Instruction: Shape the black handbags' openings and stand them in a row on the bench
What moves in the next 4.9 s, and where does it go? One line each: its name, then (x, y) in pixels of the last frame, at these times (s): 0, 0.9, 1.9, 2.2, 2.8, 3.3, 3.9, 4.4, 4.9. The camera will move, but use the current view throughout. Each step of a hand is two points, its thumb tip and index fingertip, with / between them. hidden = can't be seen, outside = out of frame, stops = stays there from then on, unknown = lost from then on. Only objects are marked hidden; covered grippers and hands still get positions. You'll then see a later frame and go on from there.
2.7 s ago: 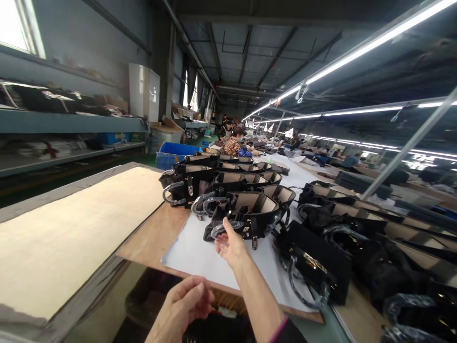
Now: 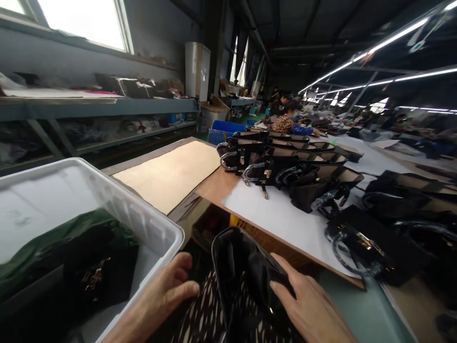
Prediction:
black handbag with wrapped handles: (250, 286) (247, 297) (242, 301) (241, 300) (241, 301) (240, 300) (241, 305) (240, 301) (239, 295)
right hand: (279, 278)/(271, 255) (287, 282)/(266, 260) (275, 274)/(269, 270) (274, 270)/(270, 271) (275, 275)/(268, 268) (274, 274)/(266, 275) (276, 287)/(265, 283) (274, 264)/(271, 270) (271, 264)/(268, 259)

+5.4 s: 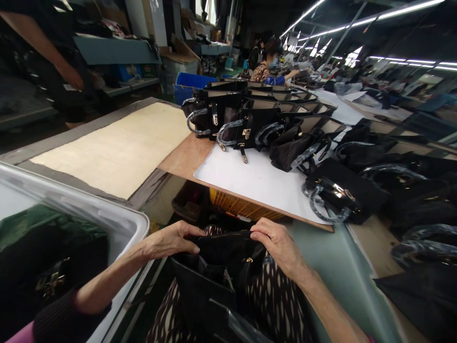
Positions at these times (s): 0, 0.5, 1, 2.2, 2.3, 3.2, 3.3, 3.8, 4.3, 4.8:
black handbag with wrapped handles: (218, 281) (215, 283) (211, 286) (223, 294) (227, 290) (211, 261) (206, 270) (216, 268) (212, 268) (203, 289)
left hand: (198, 255)/(211, 248) (201, 254)/(212, 249) (199, 255)/(211, 250) (208, 253)/(199, 247) (206, 223)/(207, 227) (163, 276)/(170, 265) (158, 283)/(165, 271) (169, 286)/(174, 269) (177, 280)/(187, 247) (173, 270)/(184, 252)
right hand: (251, 232)/(249, 238) (242, 235)/(241, 236) (222, 237)/(224, 240) (210, 244)/(212, 252) (219, 235)/(223, 246) (262, 243)/(267, 251) (261, 253)/(267, 261) (257, 257)/(251, 266) (252, 257)/(248, 262) (246, 257)/(247, 269)

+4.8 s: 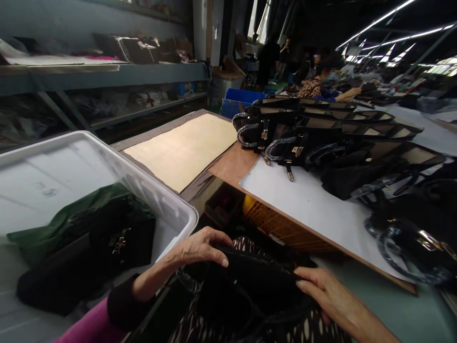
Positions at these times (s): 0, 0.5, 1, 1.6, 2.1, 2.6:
black handbag with wrapped handles: (250, 295) (250, 301) (262, 302) (263, 308) (270, 312) (268, 314)
left hand: (228, 266)/(234, 253) (232, 256)/(234, 258) (231, 261)/(251, 258) (254, 265)/(258, 259) (259, 259)/(263, 262) (273, 268)/(271, 270)
right hand: (295, 281)/(294, 295) (298, 288)/(296, 297) (302, 290)/(299, 301) (305, 288)/(305, 301) (307, 290)/(309, 306) (306, 288)/(301, 298)

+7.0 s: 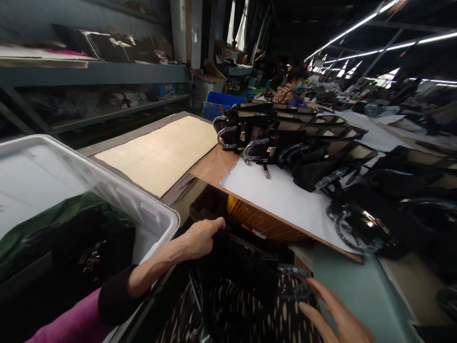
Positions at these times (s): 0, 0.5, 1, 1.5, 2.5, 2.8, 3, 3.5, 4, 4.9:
black handbag with wrapped handles: (239, 272) (237, 278) (235, 271) (234, 269) (230, 271) (230, 272) (230, 272) (231, 273) (262, 270) (265, 291)
left hand: (204, 241)/(223, 232) (220, 244)/(221, 245) (218, 236)/(216, 240) (216, 236)/(216, 238) (218, 237)/(218, 240) (217, 237)/(218, 240) (216, 237)/(218, 239) (216, 237)/(219, 231) (230, 253)/(231, 222) (233, 237)/(244, 238)
right hand: (302, 304)/(299, 281) (264, 256)/(260, 246) (266, 249)/(260, 236) (262, 245)/(261, 241) (245, 237)/(249, 245) (235, 235)/(238, 243) (233, 236)/(236, 243) (229, 235)/(230, 242) (254, 233)/(257, 245) (269, 256)/(281, 265)

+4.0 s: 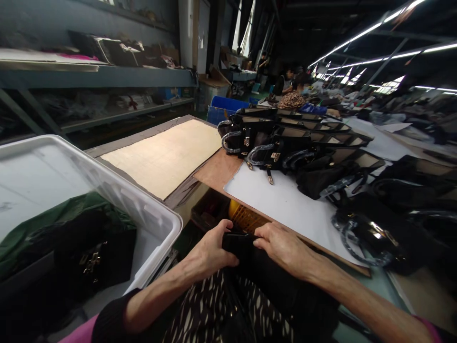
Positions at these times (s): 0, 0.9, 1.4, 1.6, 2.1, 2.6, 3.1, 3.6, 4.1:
black handbag with wrapped handles: (268, 281) (270, 304) (269, 309) (267, 311) (261, 311) (261, 305) (259, 305) (267, 300) (252, 297)
left hand: (234, 262)/(236, 229) (237, 245)/(248, 246) (243, 247)/(243, 252) (242, 250)/(242, 255) (239, 245)/(240, 251) (240, 246)/(240, 252) (239, 245)/(239, 252) (246, 264)/(240, 233) (217, 280)/(221, 270)
right hand: (259, 242)/(263, 254) (275, 267)/(287, 276) (274, 271)/(286, 282) (273, 265)/(281, 277) (265, 265)/(266, 262) (256, 249)/(259, 258) (253, 250)/(251, 250) (261, 243)/(264, 251) (269, 254)/(274, 262)

